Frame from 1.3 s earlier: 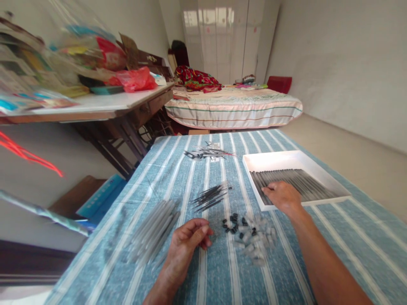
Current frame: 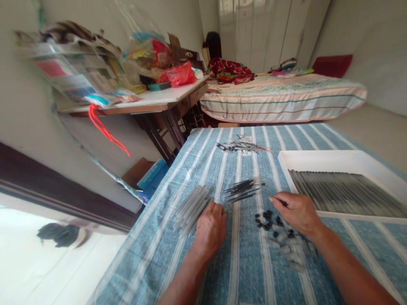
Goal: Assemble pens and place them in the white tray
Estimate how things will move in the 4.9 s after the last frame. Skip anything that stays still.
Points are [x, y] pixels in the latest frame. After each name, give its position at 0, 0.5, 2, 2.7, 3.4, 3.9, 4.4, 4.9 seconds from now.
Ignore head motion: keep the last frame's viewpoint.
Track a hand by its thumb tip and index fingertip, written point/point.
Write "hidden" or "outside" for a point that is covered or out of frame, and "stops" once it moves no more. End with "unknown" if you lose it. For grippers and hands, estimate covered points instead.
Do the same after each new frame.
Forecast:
translucent grey pen barrel: [219, 208] [229, 210] [228, 211] [225, 209] [225, 211] [226, 222] [238, 210] [236, 216]
black ink refill: hidden hidden [248, 206] [247, 205] [248, 205] [247, 216] hidden hidden
left hand: [224, 214]/[226, 219] [232, 212]/[234, 217] [231, 213]/[232, 216] [224, 213]/[226, 213] [225, 214]/[227, 216] [231, 227]/[233, 230] [238, 220]/[237, 219] [241, 222]/[238, 220]
right hand: [272, 198]/[279, 209] [263, 201]/[254, 198] [266, 206]/[263, 209] [266, 203]/[265, 209] [266, 203]/[266, 209] [265, 207]/[266, 213] [264, 204]/[259, 200] [261, 215]/[261, 224]

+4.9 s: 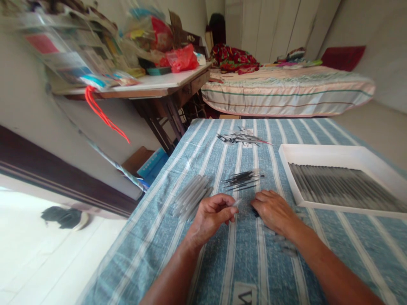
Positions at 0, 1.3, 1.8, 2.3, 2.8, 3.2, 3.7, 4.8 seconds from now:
translucent grey pen barrel: [234, 204] [239, 210] [239, 212] [240, 212] [241, 213] [241, 214] stops
left hand: [239, 210]/[236, 208] [244, 216]/[243, 216] [243, 217]/[242, 219] [242, 217]/[241, 220] [242, 219]/[241, 224] [244, 219]/[240, 220] [244, 219]/[241, 221] [246, 222]/[243, 223]
right hand: [258, 205]/[257, 213] [251, 208]/[252, 206] [249, 210]/[250, 209] [248, 210]/[246, 210] [247, 211]/[248, 213] [246, 210]/[253, 220] [246, 212]/[250, 216] [247, 214]/[254, 221]

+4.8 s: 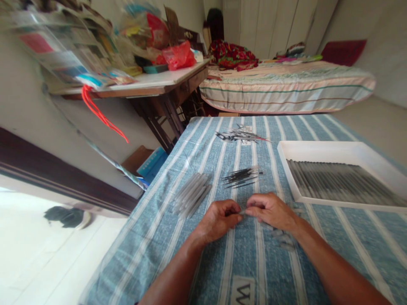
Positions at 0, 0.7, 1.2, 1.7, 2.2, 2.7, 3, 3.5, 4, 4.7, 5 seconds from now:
translucent grey pen barrel: [240, 213] [241, 212] [241, 211] [221, 200] [223, 202] [222, 197] [222, 197] [222, 197] [222, 196] [224, 197] [229, 199]
small black end plug: hidden hidden hidden [229, 192] [217, 179] [213, 179] [211, 180] [210, 180] [209, 180] [206, 182] [207, 184]
left hand: [243, 218]/[241, 219] [241, 218]/[241, 218] [241, 214]/[242, 218] [233, 199]/[229, 204] [226, 190]/[222, 194] [223, 189]/[223, 192] [223, 189]/[224, 194] [223, 189]/[223, 194] [223, 189]/[223, 195] [221, 188]/[219, 191] [223, 189]/[220, 191]
right hand: [245, 210]/[252, 217] [247, 207]/[255, 216] [248, 204]/[258, 214] [265, 200]/[269, 204] [273, 215]/[274, 215] [275, 215]/[273, 216] [275, 215]/[274, 218] [275, 216]/[275, 217] [270, 216]/[272, 215] [257, 212]/[259, 211] [252, 214]/[254, 212]

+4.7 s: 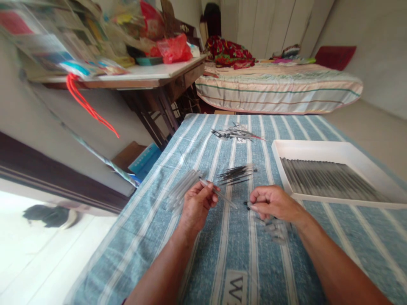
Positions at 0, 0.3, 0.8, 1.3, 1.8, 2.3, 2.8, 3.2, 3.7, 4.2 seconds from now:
translucent grey pen barrel: [218, 194] [223, 196] [223, 202] [233, 222] [224, 200] [222, 193] [225, 193] [228, 194] [231, 192] [287, 170]
small black end plug: [200, 179] [202, 181] [220, 184] [234, 190] [205, 184] [198, 187] [199, 190] [202, 193] [205, 187] hidden
translucent pen cap: [250, 204] [245, 206] [244, 201] [241, 205] [248, 197] [248, 196] [248, 195] [248, 194] [252, 195] hidden
left hand: [216, 185]/[213, 188] [217, 186]/[215, 187] [229, 196]/[226, 202] [239, 203]/[237, 210] [221, 189]/[218, 192] [215, 187]/[212, 190] [218, 188]/[217, 189] [221, 190]/[220, 191] [224, 188]/[224, 189] [230, 190]/[231, 188]
right hand: [250, 208]/[253, 207] [245, 210]/[248, 209] [244, 204]/[247, 204] [241, 208]/[238, 202] [252, 197]/[254, 194] [250, 200]/[252, 196] [244, 199]/[247, 196] [243, 197]/[247, 196] [241, 197]/[244, 200] [281, 170]/[280, 174]

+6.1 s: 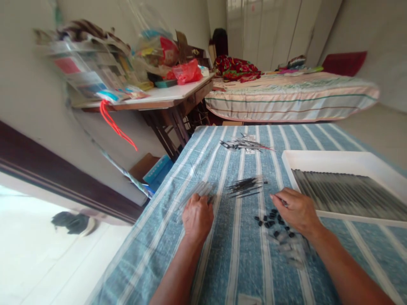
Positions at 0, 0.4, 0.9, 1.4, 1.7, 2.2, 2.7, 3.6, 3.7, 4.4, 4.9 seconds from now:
translucent grey pen barrel: [209, 198] [213, 201] [229, 204] [233, 206] [233, 206] [236, 208] [235, 212] [244, 206] [243, 196] [241, 213] [248, 216]
black ink refill: [248, 195] [248, 195] [248, 195] [249, 195] [253, 203] [256, 204] [253, 205] hidden hidden hidden hidden
left hand: [209, 204]/[208, 204] [214, 202]/[214, 206] [234, 207]/[232, 210] [236, 209]/[234, 213] [236, 210]/[234, 214] [238, 213]/[237, 217] [237, 215]/[238, 218] [244, 214]/[242, 216] [241, 210]/[239, 211] [246, 210]/[241, 213] [253, 221]/[248, 220]
right hand: [274, 195]/[279, 207] [274, 195]/[276, 203] [276, 202]/[273, 205] [269, 199]/[259, 193] [272, 202]/[270, 208] [273, 204]/[270, 208] [269, 200]/[268, 208] [262, 207]/[254, 199] [266, 204]/[261, 194] [279, 235]/[276, 236] [277, 228]/[276, 232]

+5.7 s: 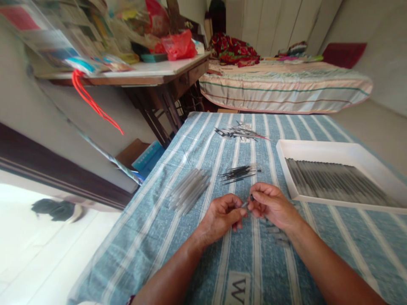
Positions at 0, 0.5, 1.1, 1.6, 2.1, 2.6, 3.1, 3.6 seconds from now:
small black end plug: [251, 197] [251, 202] [250, 208] [249, 206] [248, 204] hidden hidden hidden
left hand: [249, 211]/[242, 210] [249, 213]/[243, 211] [251, 216]/[246, 218] stops
right hand: [253, 194]/[251, 195] [252, 200]/[252, 201] [248, 205]/[250, 206] [243, 205]/[248, 211] [247, 205]/[248, 206] [246, 204]/[256, 215] stops

